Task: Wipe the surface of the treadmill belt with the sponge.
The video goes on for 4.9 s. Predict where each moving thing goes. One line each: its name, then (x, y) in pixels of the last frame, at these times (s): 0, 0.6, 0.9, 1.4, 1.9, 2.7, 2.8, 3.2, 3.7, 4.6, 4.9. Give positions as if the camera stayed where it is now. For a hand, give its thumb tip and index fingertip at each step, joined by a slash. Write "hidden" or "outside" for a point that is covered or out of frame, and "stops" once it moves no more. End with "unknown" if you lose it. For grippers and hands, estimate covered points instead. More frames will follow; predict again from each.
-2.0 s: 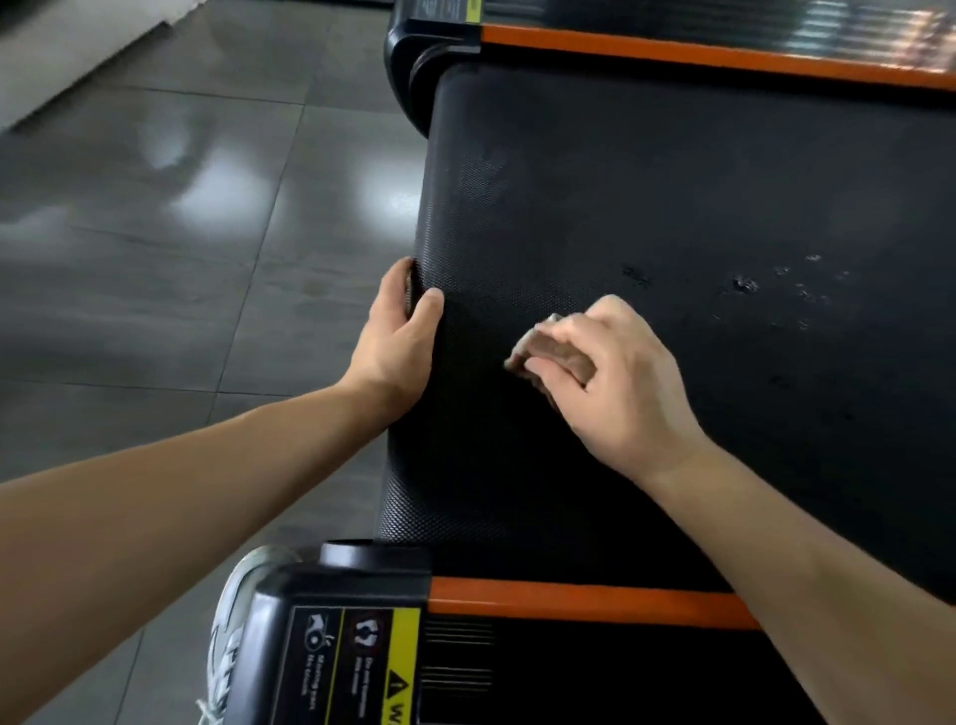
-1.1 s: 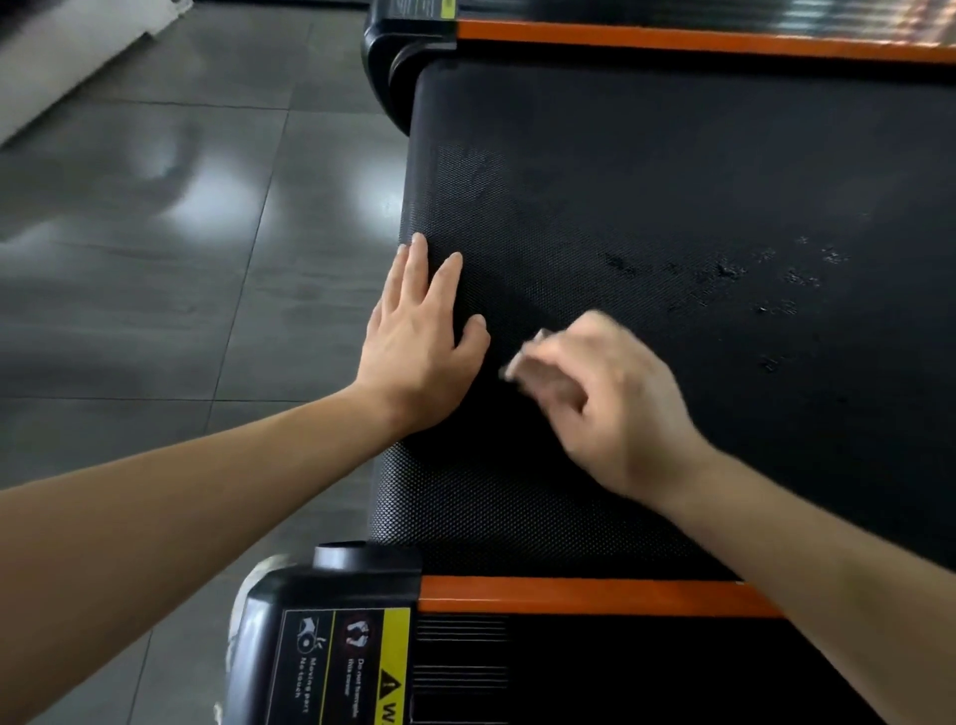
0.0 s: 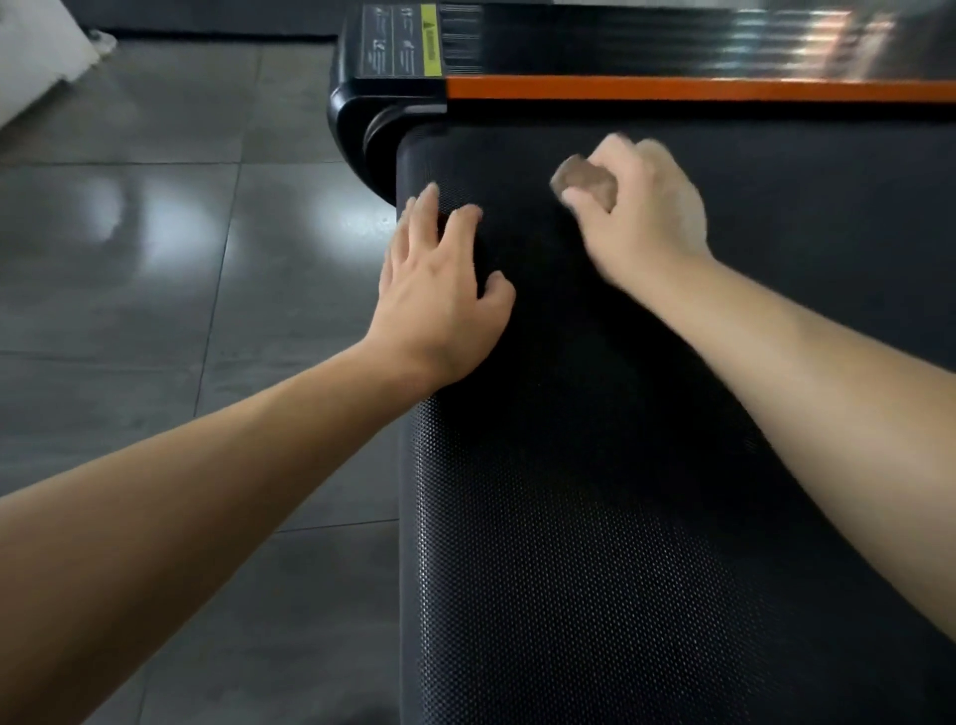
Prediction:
small brown sponge: (584, 182) (558, 145) (539, 119) (624, 112) (632, 219) (691, 366) (740, 308) (778, 387) (790, 556) outside (872, 530)
left hand: (494, 273)/(473, 214) (500, 261)/(477, 207) (501, 263)/(479, 209) (501, 264)/(483, 211) (577, 348)/(556, 284) (581, 356)/(555, 284) (582, 353)/(558, 284) (576, 352)/(558, 292) (646, 493)/(617, 393) (656, 483)/(642, 397) (673, 451)/(650, 370)
right hand: (570, 191)/(589, 181) (540, 147)/(566, 145) (528, 123)/(551, 113) (607, 115)/(631, 113) (616, 227)/(641, 231) (674, 373)/(703, 381) (719, 312)/(763, 324) (763, 391)/(791, 404) (782, 567)/(781, 557) outside (855, 535)/(841, 519)

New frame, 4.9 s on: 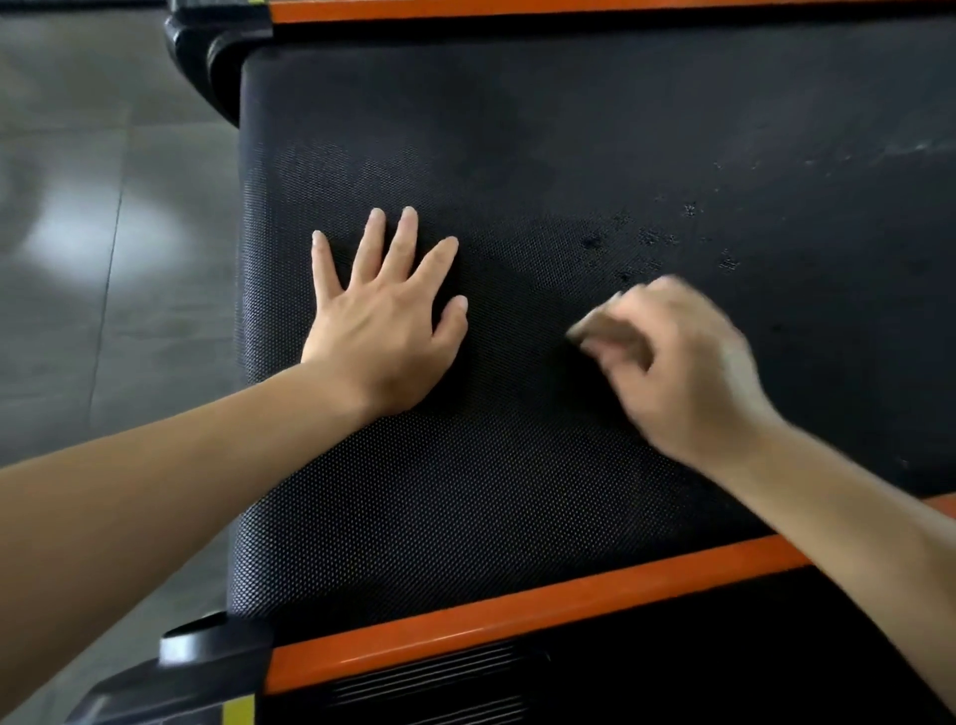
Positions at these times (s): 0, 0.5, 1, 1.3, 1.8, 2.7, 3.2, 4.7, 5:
small brown sponge: (608, 335) (540, 266) (550, 169) (517, 166) (539, 71) (535, 21) (556, 68) (617, 322) (653, 325)
left hand: (460, 296)/(448, 237) (462, 299)/(447, 238) (461, 228)/(444, 171) (463, 225)/(443, 163) (463, 221)/(443, 163) (465, 222)/(444, 160) (465, 222)/(444, 161) (462, 227)/(441, 173) (516, 282)/(495, 229)
right hand: (591, 337)/(593, 334) (516, 265)/(546, 275) (536, 173)/(559, 170) (498, 175)/(521, 172) (525, 72)/(548, 71) (522, 26)/(544, 16) (544, 71)/(568, 75) (609, 325)/(632, 333) (637, 327)/(657, 341)

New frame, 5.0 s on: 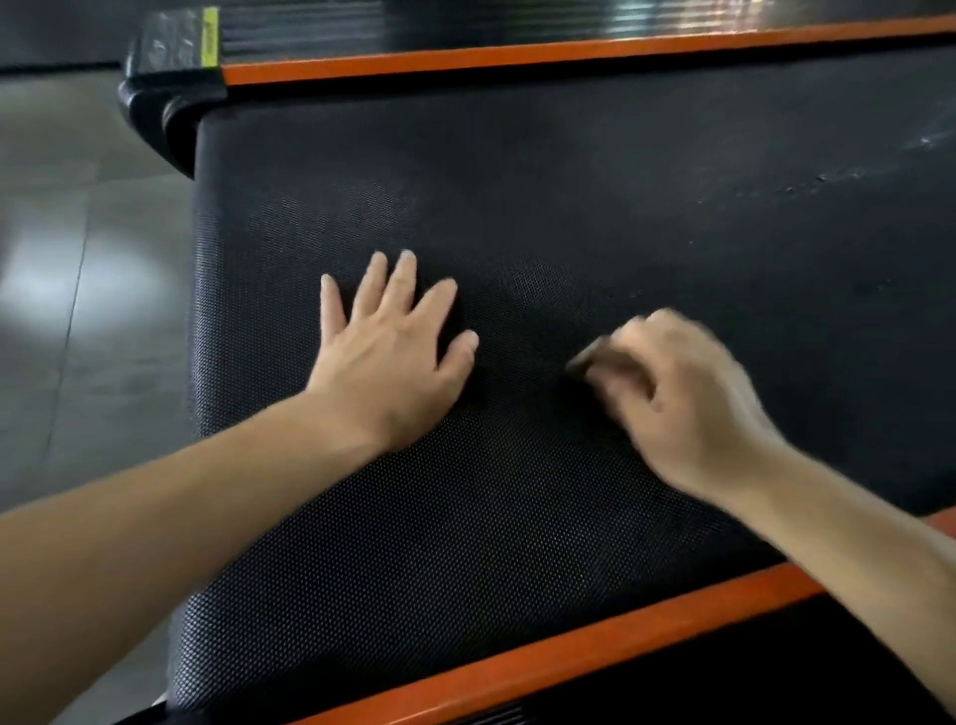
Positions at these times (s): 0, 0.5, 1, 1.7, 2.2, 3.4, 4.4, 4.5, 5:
small brown sponge: (609, 363) (660, 512) (739, 404) (634, 328) (635, 264) (600, 184) (585, 64) (583, 87) (640, 133)
left hand: (470, 327)/(450, 274) (522, 396)/(488, 316) (526, 360)/(503, 296) (541, 358)/(508, 290) (543, 357)/(509, 287) (570, 247)/(532, 196) stops
right hand: (593, 367)/(615, 378) (645, 542)/(641, 532) (722, 416)/(725, 400) (624, 339)/(651, 335) (627, 271)/(664, 277) (586, 206)/(606, 197) (573, 68)/(590, 59) (576, 97)/(591, 91) (624, 151)/(648, 142)

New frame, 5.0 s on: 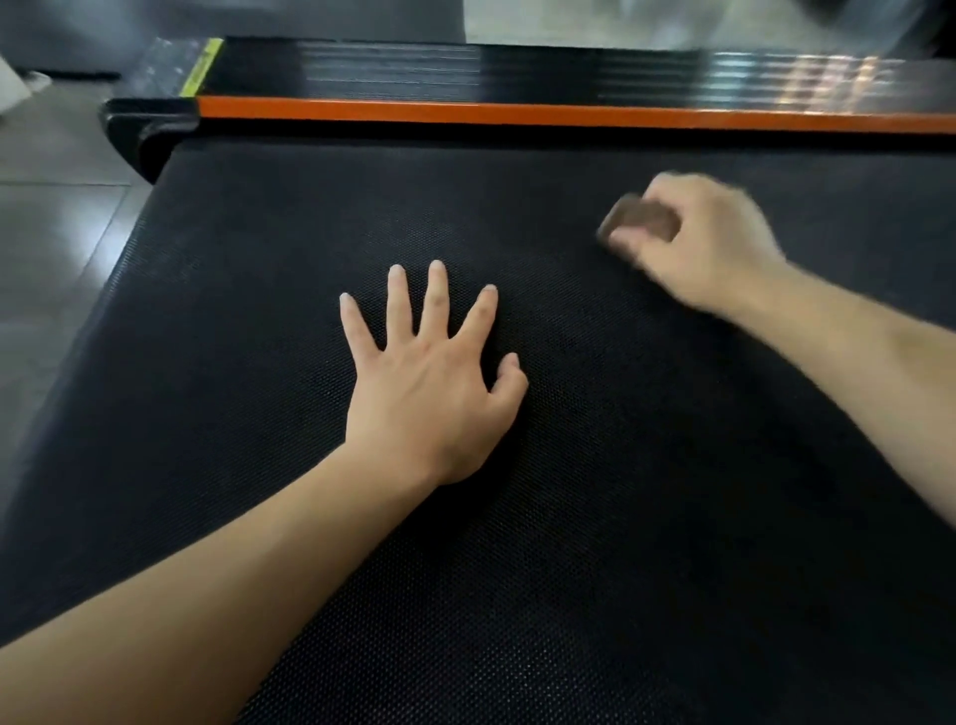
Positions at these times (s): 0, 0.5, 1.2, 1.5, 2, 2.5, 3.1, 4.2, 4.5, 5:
small brown sponge: (638, 221) (719, 235) (686, 503) (677, 633) outside (853, 574) (704, 401) (714, 160) (711, 139) (742, 168)
left hand: (513, 352)/(487, 279) (513, 353)/(485, 281) (569, 434)/(554, 353) (573, 464)/(555, 375) (571, 458)/(549, 377) (622, 443)/(589, 374) (649, 399)/(621, 324) (693, 358)/(640, 285) stops
right hand: (616, 239)/(648, 232) (689, 244)/(722, 247) (666, 519)/(677, 508) (659, 653)/(689, 643) outside (851, 571)/(828, 546) (690, 397)/(714, 397) (703, 169)/(725, 157) (694, 147)/(717, 131) (726, 181)/(747, 172)

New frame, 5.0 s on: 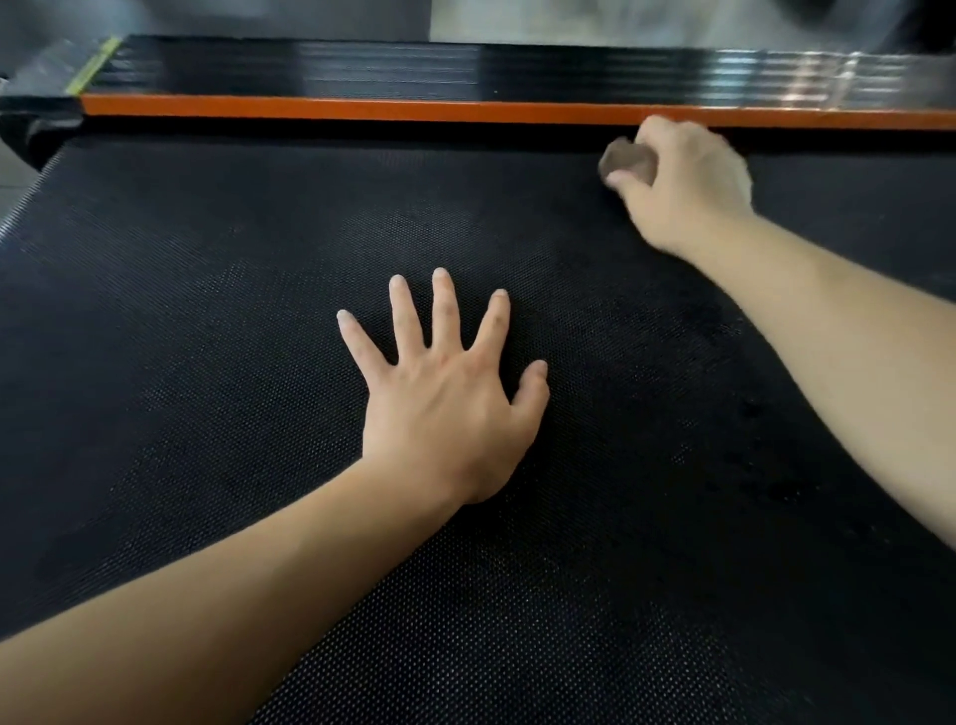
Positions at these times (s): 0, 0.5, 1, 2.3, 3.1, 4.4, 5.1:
small brown sponge: (627, 161) (664, 277) (769, 281) (935, 634) (738, 269) (719, 186) (797, 346)
left hand: (540, 360)/(497, 282) (541, 361)/(498, 286) (536, 359)/(495, 288) (601, 437)/(574, 363) (655, 421)/(626, 340) (664, 424)/(628, 339) (654, 424)/(625, 343)
right hand: (611, 175)/(635, 166) (646, 293)/(677, 284) (737, 288)/(770, 285) (901, 650)/(883, 629) (720, 281)/(747, 277) (710, 197)/(729, 188) (781, 358)/(817, 359)

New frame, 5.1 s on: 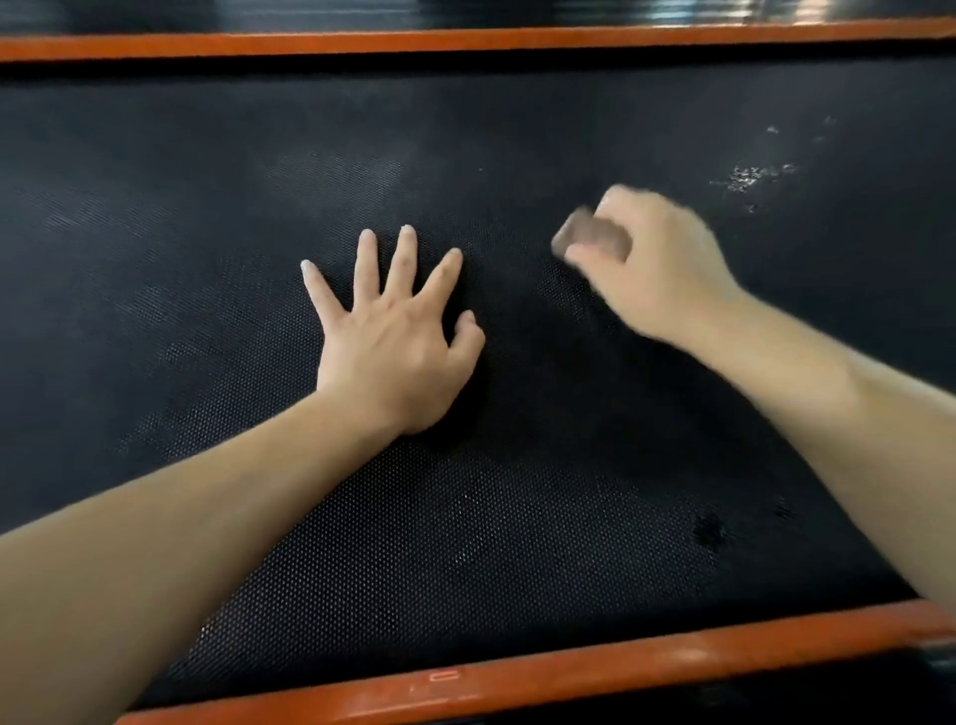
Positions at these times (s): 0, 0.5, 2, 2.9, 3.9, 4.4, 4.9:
small brown sponge: (590, 238) (637, 381) (661, 357) (632, 150) (584, 80) (650, 74) (736, 61)
left hand: (467, 312)/(451, 248) (465, 311)/(449, 249) (549, 309)/(551, 255) (583, 259)/(562, 202) stops
right hand: (576, 249)/(609, 248) (622, 398)/(663, 389) (645, 362)/(659, 369) (621, 157)/(646, 149) (572, 89)/(592, 75) (635, 85)/(656, 70) (715, 73)/(742, 62)

